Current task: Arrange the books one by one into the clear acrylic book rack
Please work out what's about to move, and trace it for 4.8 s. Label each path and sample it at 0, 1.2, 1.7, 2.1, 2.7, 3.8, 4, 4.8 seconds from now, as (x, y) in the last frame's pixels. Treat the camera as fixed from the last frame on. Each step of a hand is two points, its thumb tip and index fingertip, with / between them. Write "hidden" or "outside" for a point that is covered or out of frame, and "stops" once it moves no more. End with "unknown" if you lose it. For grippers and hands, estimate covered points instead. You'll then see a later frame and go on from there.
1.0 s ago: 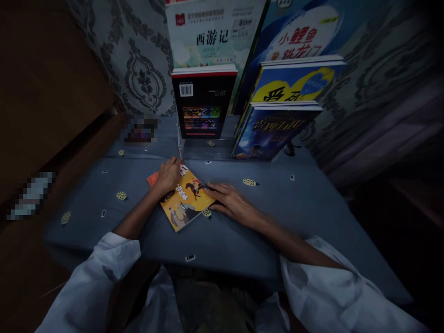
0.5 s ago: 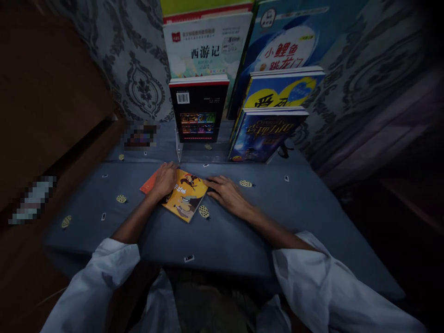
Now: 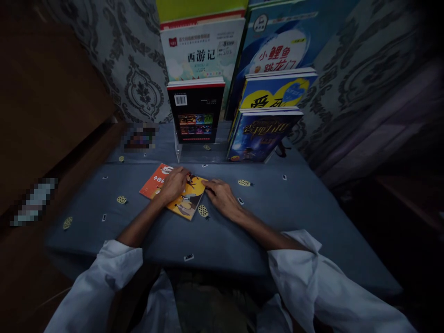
left hand: (186, 175)/(191, 174) (194, 179)/(201, 172) (196, 193)/(204, 183) (197, 215)/(205, 201) (178, 228)/(187, 221) (169, 182)/(170, 171) (167, 179)/(169, 170) (167, 179)/(167, 169)
right hand: (207, 189)/(198, 184) (204, 186)/(197, 169) (206, 198)/(198, 178) (207, 207)/(196, 190) (195, 202)/(191, 194) (174, 194)/(167, 186) (174, 181)/(170, 174) (179, 186)/(179, 174)

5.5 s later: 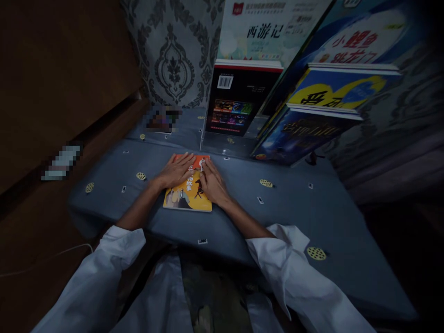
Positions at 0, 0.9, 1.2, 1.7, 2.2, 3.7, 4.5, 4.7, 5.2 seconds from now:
orange and yellow paperback book: (189, 183) (190, 185) (192, 186) (189, 187) (192, 186) (207, 177) stops
left hand: (193, 171)/(197, 159) (201, 196)/(204, 177) (199, 193)/(199, 175) (178, 168)/(174, 161) (179, 169)/(178, 167) (178, 188)/(201, 176) (196, 166)/(198, 158) (200, 163)/(201, 155) (216, 164)/(222, 159)
right hand: (200, 174)/(199, 161) (203, 176)/(199, 163) (203, 176)/(200, 164) (194, 189)/(201, 171) (199, 185)/(204, 170) (227, 185)/(217, 178) (226, 174)/(216, 167) (221, 172)/(216, 162) (221, 174)/(216, 162)

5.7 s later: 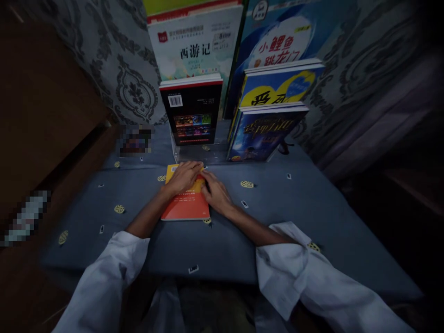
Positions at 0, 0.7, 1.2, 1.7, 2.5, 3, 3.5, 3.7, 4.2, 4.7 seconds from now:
orange and yellow paperback book: (185, 192) (185, 192) (184, 193) (184, 193) (184, 190) (183, 192) (184, 192) (185, 193) (186, 202) (196, 245)
left hand: (198, 173)/(205, 166) (199, 184)/(206, 176) (203, 217)/(212, 206) (192, 212)/(203, 202) (168, 176)/(177, 171) (172, 181)/(177, 171) (184, 190)/(183, 173) (185, 195)/(188, 180) (192, 228)/(187, 195) (187, 292)/(197, 238)
right hand: (202, 185)/(196, 171) (207, 183)/(202, 165) (203, 184)/(197, 173) (201, 185)/(194, 177) (160, 217)/(155, 214) (183, 223)/(171, 210) (190, 223)/(184, 197) (190, 223)/(184, 198) (194, 234)/(186, 209) (216, 290)/(193, 259)

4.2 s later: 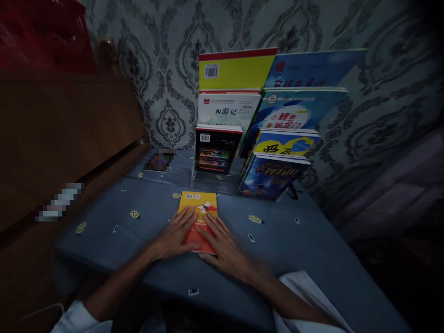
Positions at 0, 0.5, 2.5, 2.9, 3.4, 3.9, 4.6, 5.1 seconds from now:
orange and yellow paperback book: (197, 221) (200, 266) (206, 210) (205, 212) (205, 211) (204, 211) (205, 208) (222, 145)
left hand: (198, 247)/(199, 214) (182, 317)/(202, 257) (191, 209)/(190, 204) (194, 212)/(192, 208) (195, 212)/(192, 208) (196, 212)/(193, 207) (198, 207)/(196, 203) (208, 147)/(207, 143)
right hand: (199, 255)/(195, 227) (212, 324)/(195, 278) (221, 222)/(222, 208) (221, 225)/(220, 217) (222, 225)/(221, 219) (223, 226)/(221, 219) (222, 221)/(219, 215) (234, 157)/(234, 155)

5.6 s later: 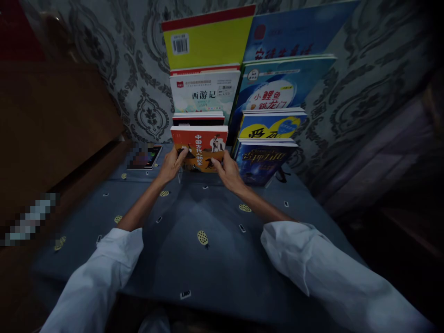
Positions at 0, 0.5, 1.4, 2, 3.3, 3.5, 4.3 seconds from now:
orange and yellow paperback book: (200, 150) (199, 163) stops
left hand: (186, 148)/(188, 145) (183, 154)/(181, 151) (183, 156)/(182, 149) (185, 162)/(177, 150) (243, 176)/(234, 156) stops
right hand: (212, 157)/(213, 157) (214, 164)/(214, 154) (216, 169)/(215, 154) (215, 174)/(216, 157) (272, 173)/(279, 162) (271, 174)/(277, 163) (274, 170)/(279, 157)

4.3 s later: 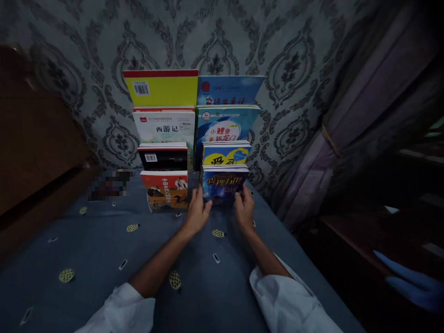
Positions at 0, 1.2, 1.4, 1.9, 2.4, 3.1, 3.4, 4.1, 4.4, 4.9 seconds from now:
black book with colorful pictures: (111, 186) (111, 186) (111, 186) (111, 186) (111, 186) (111, 186) (111, 186) (111, 186) (111, 186) (107, 215)
left hand: (210, 200)/(202, 182) (211, 197)/(200, 177) (214, 188)/(201, 166) (216, 166)/(204, 147) (177, 212)/(190, 204) (157, 232)/(167, 226) (136, 212)/(143, 208) (122, 193)/(115, 193) (113, 191)/(115, 190) (111, 221)/(114, 223)
right hand: (236, 192)/(239, 180) (242, 187)/(243, 177) (249, 174)/(248, 163) (239, 151)/(235, 142) (213, 204)/(201, 192) (225, 206)/(222, 195) (192, 232)/(186, 230) (154, 255)/(147, 259) stops

